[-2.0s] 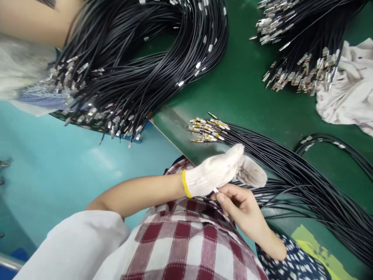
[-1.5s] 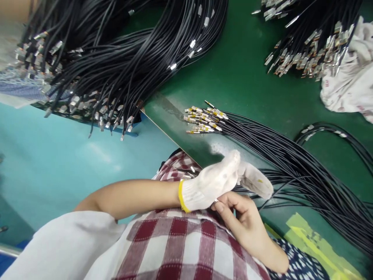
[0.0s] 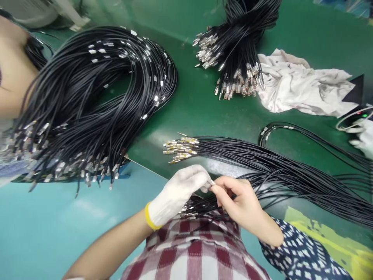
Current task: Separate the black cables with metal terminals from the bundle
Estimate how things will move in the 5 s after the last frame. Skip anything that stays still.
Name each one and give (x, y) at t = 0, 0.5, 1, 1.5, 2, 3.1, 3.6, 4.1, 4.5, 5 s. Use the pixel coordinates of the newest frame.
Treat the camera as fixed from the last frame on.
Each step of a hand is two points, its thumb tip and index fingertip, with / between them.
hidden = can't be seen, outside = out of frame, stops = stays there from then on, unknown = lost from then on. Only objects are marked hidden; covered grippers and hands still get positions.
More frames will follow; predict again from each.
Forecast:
black cable with metal terminal: (212, 183) (206, 221) (205, 241) (205, 240) (209, 181) (199, 175) (200, 171) hidden hidden hidden
black cable with metal terminal: hidden hidden hidden hidden hidden hidden hidden hidden (207, 166) (193, 184)
left hand: (207, 175)/(208, 185) (207, 221)/(203, 231) (210, 245)/(199, 254) (209, 243)/(197, 252) (204, 173)/(205, 185) (196, 170)/(203, 169) (197, 166)/(204, 169) (193, 186)/(197, 185) (183, 175)/(186, 182) (180, 179)/(186, 184)
right hand: (212, 186)/(213, 199) (203, 226)/(215, 237) (203, 246)/(216, 260) (204, 243)/(220, 259) (210, 185)/(214, 196) (197, 177)/(204, 189) (196, 175)/(202, 183) (210, 159)/(215, 153) (219, 168)/(222, 170) (195, 185)/(197, 193)

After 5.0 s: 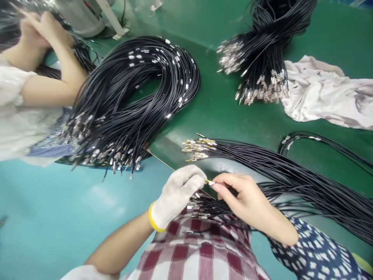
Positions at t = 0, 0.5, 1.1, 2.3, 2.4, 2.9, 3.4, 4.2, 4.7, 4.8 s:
black cable with metal terminal: (212, 184) (211, 192) (209, 190) (210, 197) (210, 197) (212, 193) (213, 180) (217, 177) (211, 181) (212, 181)
left hand: (199, 177)/(204, 183) (204, 189)/(203, 198) (201, 188)/(202, 199) (209, 188)/(217, 202) (211, 189)/(217, 202) (213, 187)/(221, 199) (214, 170)/(217, 197) (218, 170)/(220, 187) (212, 174)/(211, 191) (211, 172)/(212, 192)
right hand: (214, 185)/(214, 193) (212, 191)/(218, 204) (208, 191)/(213, 202) (209, 195)/(218, 205) (209, 195)/(218, 206) (210, 194)/(218, 205) (215, 182)/(215, 191) (218, 176)/(217, 190) (213, 185)/(211, 196) (212, 183)/(210, 195)

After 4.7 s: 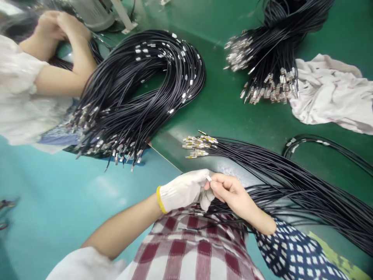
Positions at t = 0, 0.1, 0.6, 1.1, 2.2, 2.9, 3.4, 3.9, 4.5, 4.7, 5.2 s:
black cable with metal terminal: (209, 179) (210, 178) (210, 176) (211, 176) (205, 225) (207, 230) (205, 217) hidden hidden hidden hidden
black cable with metal terminal: hidden hidden hidden hidden hidden hidden hidden (235, 164) (198, 203) (200, 206) (200, 219)
left hand: (210, 171)/(209, 188) (210, 170)/(210, 190) (209, 167)/(208, 188) (212, 169)/(210, 185) (201, 227)/(195, 239) (203, 231)/(190, 237) (199, 220)/(192, 226) (186, 180)/(192, 182) (194, 195)/(192, 210) (193, 203)/(188, 218) (196, 215)/(190, 227)
right hand: (210, 183)/(208, 193) (209, 181)/(208, 192) (209, 178)/(211, 191) (210, 179)/(211, 190) (205, 226)/(214, 248) (207, 232)/(223, 252) (212, 211)/(209, 202) (241, 166)/(242, 166) (198, 202)/(202, 207) (199, 209)/(204, 225) (200, 222)/(198, 237)

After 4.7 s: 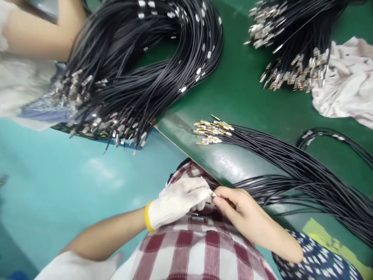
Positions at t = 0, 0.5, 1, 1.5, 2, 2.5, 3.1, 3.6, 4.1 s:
black cable with metal terminal: (214, 194) (215, 207) (215, 209) (215, 207) hidden hidden hidden hidden hidden
black cable with metal terminal: hidden hidden hidden hidden hidden (248, 143) (247, 151) (253, 153) (250, 150)
left hand: (207, 191)/(202, 205) (211, 203)/(205, 214) (216, 205)/(208, 229) (216, 200)/(211, 226) (189, 165)/(189, 180) (201, 172)/(197, 185) (208, 160)/(210, 145) (223, 146)/(223, 128) (230, 136)/(232, 141)
right hand: (214, 197)/(219, 213) (216, 210)/(213, 224) (214, 209)/(219, 230) (214, 207)/(219, 226) (230, 163)/(231, 160) (253, 140)/(252, 141) (263, 154)/(262, 156) (270, 157)/(269, 158) (255, 155)/(256, 147)

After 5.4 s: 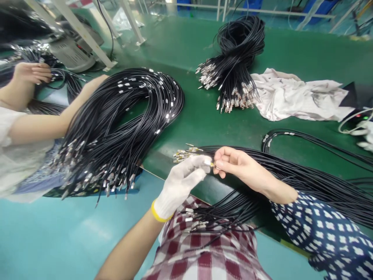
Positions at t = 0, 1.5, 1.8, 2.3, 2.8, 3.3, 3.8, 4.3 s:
black cable with metal terminal: (213, 165) (214, 166) (217, 170) (216, 171) (208, 183) (210, 183) (207, 181) (203, 182)
left hand: (205, 169)/(209, 159) (210, 167)/(212, 155) (214, 172)/(218, 163) (210, 170)/(216, 168) (191, 169)/(201, 169) (197, 178)/(201, 186) (197, 178)/(201, 186) (198, 179)/(198, 194)
right hand: (214, 163)/(217, 163) (214, 165)/(222, 174) (217, 168)/(225, 177) (220, 170)/(219, 176) (212, 182)/(211, 186) (216, 182)/(214, 184) (208, 180)/(210, 188) (204, 183)/(207, 191)

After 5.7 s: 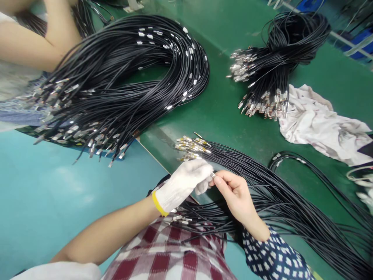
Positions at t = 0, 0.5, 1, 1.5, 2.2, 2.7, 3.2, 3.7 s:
black cable with metal terminal: (213, 176) (208, 177) (214, 179) (216, 178) (201, 186) hidden hidden hidden
black cable with metal terminal: hidden hidden hidden hidden (207, 169) (205, 183) (194, 183) (190, 184)
left hand: (213, 166)/(207, 182) (202, 172)/(206, 174) (215, 173)/(215, 173) (217, 172)/(216, 177) (189, 171)/(195, 168) (192, 196)/(192, 201) (182, 176)/(180, 191) (185, 176)/(179, 192)
right hand: (214, 176)/(211, 188) (211, 179)/(204, 187) (213, 178)/(212, 191) (214, 177)/(211, 190) (207, 191)/(204, 184) (213, 185)/(212, 185) (196, 182)/(196, 189) (189, 185)/(192, 198)

